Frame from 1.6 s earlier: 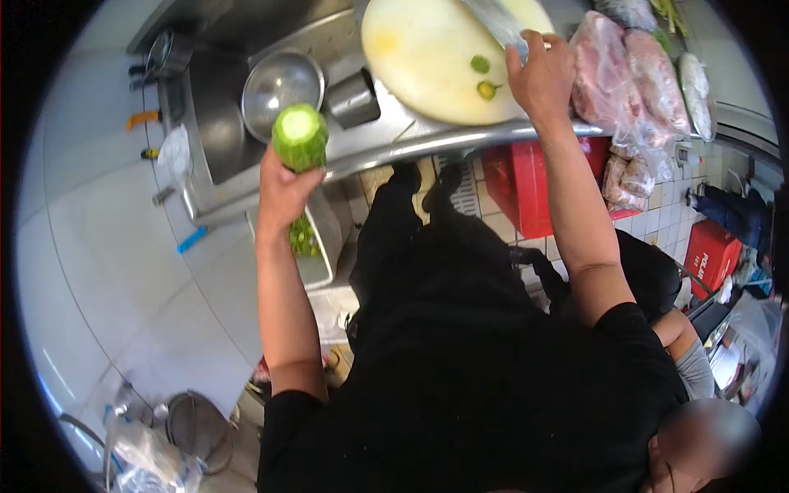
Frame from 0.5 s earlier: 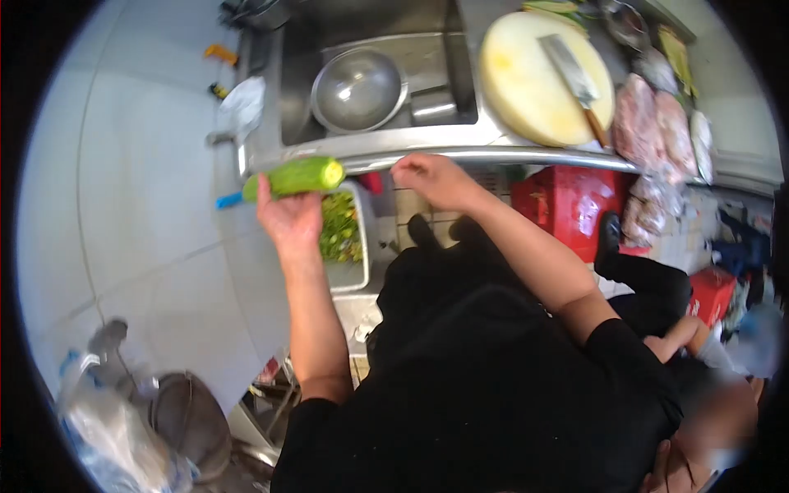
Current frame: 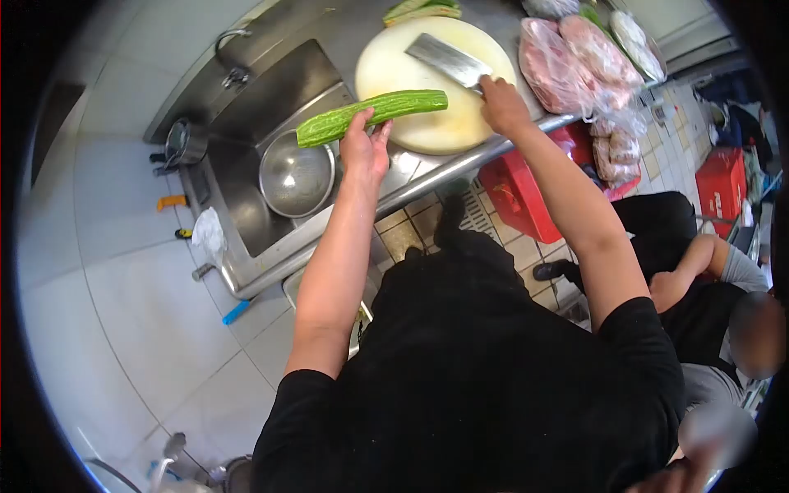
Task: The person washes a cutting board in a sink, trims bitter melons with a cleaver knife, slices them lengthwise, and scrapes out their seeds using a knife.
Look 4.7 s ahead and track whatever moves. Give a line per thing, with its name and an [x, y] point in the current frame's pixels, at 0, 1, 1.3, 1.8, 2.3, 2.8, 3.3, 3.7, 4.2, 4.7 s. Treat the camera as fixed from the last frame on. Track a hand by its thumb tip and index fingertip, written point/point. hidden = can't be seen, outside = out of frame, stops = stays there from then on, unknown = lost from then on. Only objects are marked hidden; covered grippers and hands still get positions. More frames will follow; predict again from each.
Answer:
cleaver with wooden handle: [454, 65] [459, 86] [455, 111] [505, 79] [481, 119] [472, 144] [508, 119] [513, 150] [538, 130] [529, 86]
trimmed bitter melon: [370, 113] [388, 129] [384, 129] [399, 56] [412, 58] [412, 58] [412, 58] [443, 72] [471, 80] [472, 88]
round bitter melon end slice: hidden hidden hidden hidden [470, 101] [341, 199] hidden hidden hidden hidden
left hand: [368, 113]/[364, 108] [388, 137]/[377, 120] [378, 133]/[371, 121] [387, 53]/[398, 63] [462, 111]/[457, 87] [346, 209]/[334, 197] [349, 97]/[344, 91] [420, 102]/[416, 76] [445, 113]/[437, 82] [443, 100]/[442, 89]
right hand: [489, 102]/[486, 87] [480, 141]/[488, 139] [475, 154]/[481, 149] [519, 120]/[523, 114] [502, 164]/[494, 133] [514, 195]/[503, 170] [519, 161]/[520, 155] [517, 187]/[514, 187] [540, 159]/[536, 162] [530, 100]/[526, 105]

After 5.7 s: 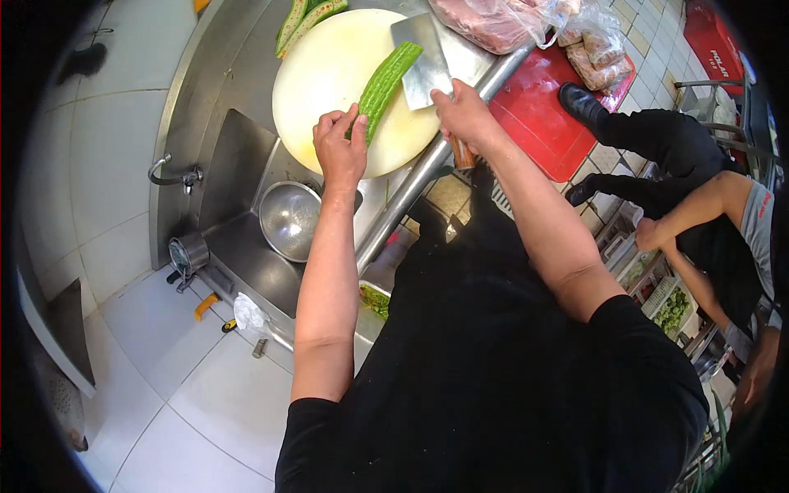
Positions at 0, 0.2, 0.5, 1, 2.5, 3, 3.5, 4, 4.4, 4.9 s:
cleaver with wooden handle: [425, 69] [418, 81] [409, 98] [393, 138] [351, 153] [352, 162] [403, 56] [392, 59] stops
trimmed bitter melon: [381, 91] [380, 89] [378, 87] [369, 97] [329, 113] [312, 122] [320, 108] [302, 75] [261, 21] [279, 23]
bitter melon half: hidden hidden hidden hidden [258, 160] [258, 160] [258, 160] [288, 68] [245, 21] [299, 20]
left hand: [366, 120]/[358, 107] [364, 118]/[357, 106] [362, 117]/[357, 105] [352, 135]/[347, 120] [346, 161]/[341, 158] [337, 154]/[322, 145] [340, 133]/[312, 118] [305, 121]/[287, 105] [259, 50]/[252, 44] [255, 43]/[250, 42]
right hand: [433, 94]/[438, 101] [423, 104]/[431, 107] [416, 120]/[423, 126] [405, 159]/[413, 162] [377, 197]/[384, 183] [383, 199]/[391, 185] [434, 108]/[421, 78] [462, 108]/[460, 77] [540, 116]/[541, 95] [569, 171]/[572, 157]

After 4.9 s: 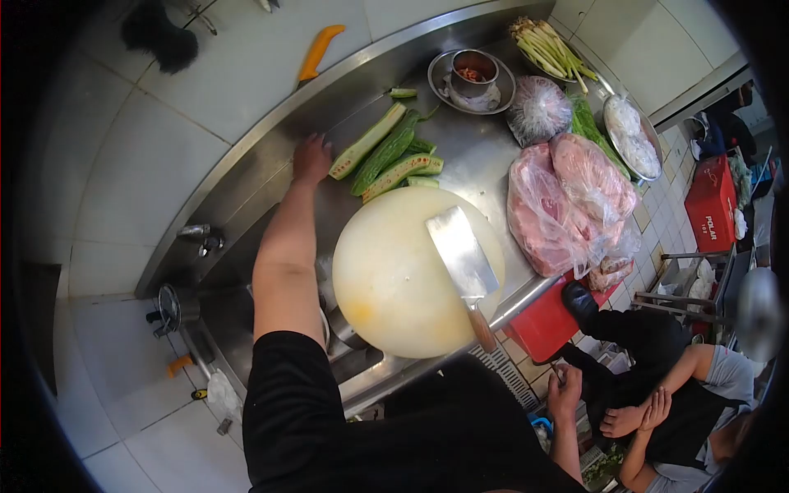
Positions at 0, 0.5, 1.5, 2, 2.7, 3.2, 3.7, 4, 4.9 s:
left hand: [332, 146]/[326, 138] [273, 287]/[262, 285] [204, 238]/[211, 237] [227, 222]/[233, 222] [202, 253]/[215, 253] [202, 250]/[212, 252] [206, 244]/[213, 241] [222, 248]/[209, 247] [305, 339]/[301, 335]
right hand: [556, 377]/[562, 367] [559, 356]/[562, 350] [531, 423]/[533, 420] [437, 358]/[440, 351] [231, 262]/[238, 269] [305, 305]/[305, 297] [467, 323]/[475, 311] [472, 306]/[475, 289] [333, 385]/[354, 371]

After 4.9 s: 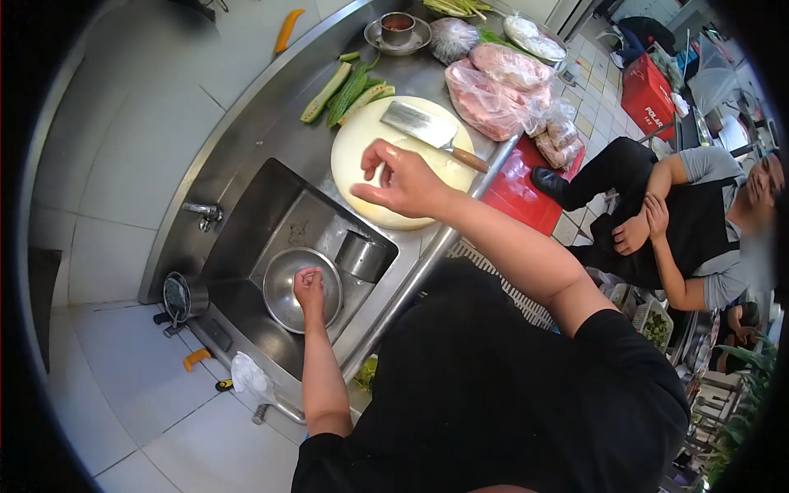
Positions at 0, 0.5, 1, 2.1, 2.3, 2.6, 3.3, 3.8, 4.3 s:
curved bitter melon with pointed tip: hidden hidden hidden hidden hidden hidden [512, 53] [505, 41] [521, 5]
plastic bag of raw meat: [510, 68] [510, 68] [505, 69] [493, 72] stops
left hand: [319, 270]/[314, 269] [279, 308]/[264, 310] [317, 258]/[287, 257] [371, 179]/[343, 169] [373, 193]/[348, 185] [375, 230]/[356, 227] [372, 252]/[356, 252] [381, 281]/[364, 282] [374, 255]/[355, 251]
right hand: [365, 198]/[380, 178] [526, 155]/[531, 149] [528, 61]/[543, 65] [507, 46]/[517, 52] [499, 36]/[506, 45] [496, 44]/[508, 45] [525, 56]/[526, 56] [518, 54]/[525, 50] [550, 14]/[547, 14]

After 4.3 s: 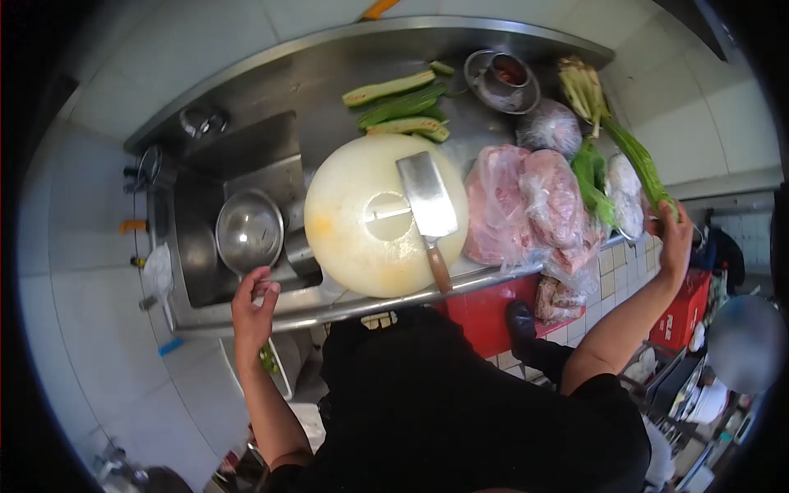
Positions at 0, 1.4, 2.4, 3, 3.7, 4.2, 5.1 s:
cleaver with wooden handle: [428, 203] [428, 227] [311, 188] [409, 206] [414, 287] [391, 275] [410, 203]
curved bitter melon with pointed tip: [641, 165] [144, 321] [147, 315] [192, 294] [280, 258] [297, 262] [236, 251]
left hand: [277, 286]/[269, 268] [159, 328]/[151, 313] [157, 321]/[149, 302] [186, 292]/[191, 282] [261, 257]/[271, 249] [290, 267]/[292, 247] [219, 259]/[229, 246]
right hand: [659, 202]/[657, 197] [452, 257]/[456, 233] [329, 217]/[335, 190] [398, 252]/[414, 233] [406, 327]/[404, 319] [390, 336]/[399, 331] [359, 253]/[378, 230]

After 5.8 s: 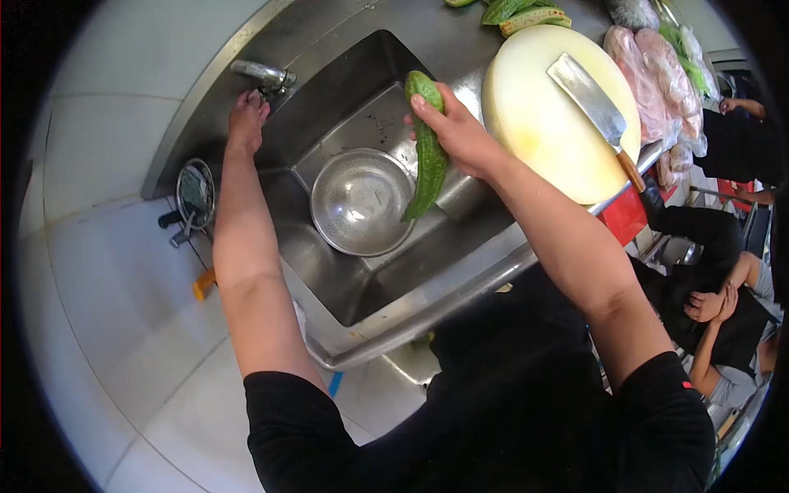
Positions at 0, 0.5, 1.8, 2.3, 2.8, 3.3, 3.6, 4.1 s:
cleaver with wooden handle: [592, 106] [592, 106] [592, 106] [592, 102] [622, 169] [619, 174] [608, 169] [654, 184]
curved bitter melon with pointed tip: [430, 148] [362, 142] [482, 143] [413, 196] [527, 161] [526, 169] [522, 166] [665, 160]
left hand: [256, 90]/[256, 90] [250, 84]/[265, 101] [484, 171]/[464, 122] [439, 205]/[417, 163] [562, 175]/[567, 140] [559, 174]/[566, 142] [557, 174]/[565, 141] [672, 190]/[662, 121]
right hand: [417, 96]/[411, 95] [343, 79]/[330, 106] [503, 112]/[495, 103] [609, 152]/[616, 132] [642, 219]/[642, 207] [638, 225]/[639, 218] [630, 224]/[628, 214] [663, 236]/[662, 228]

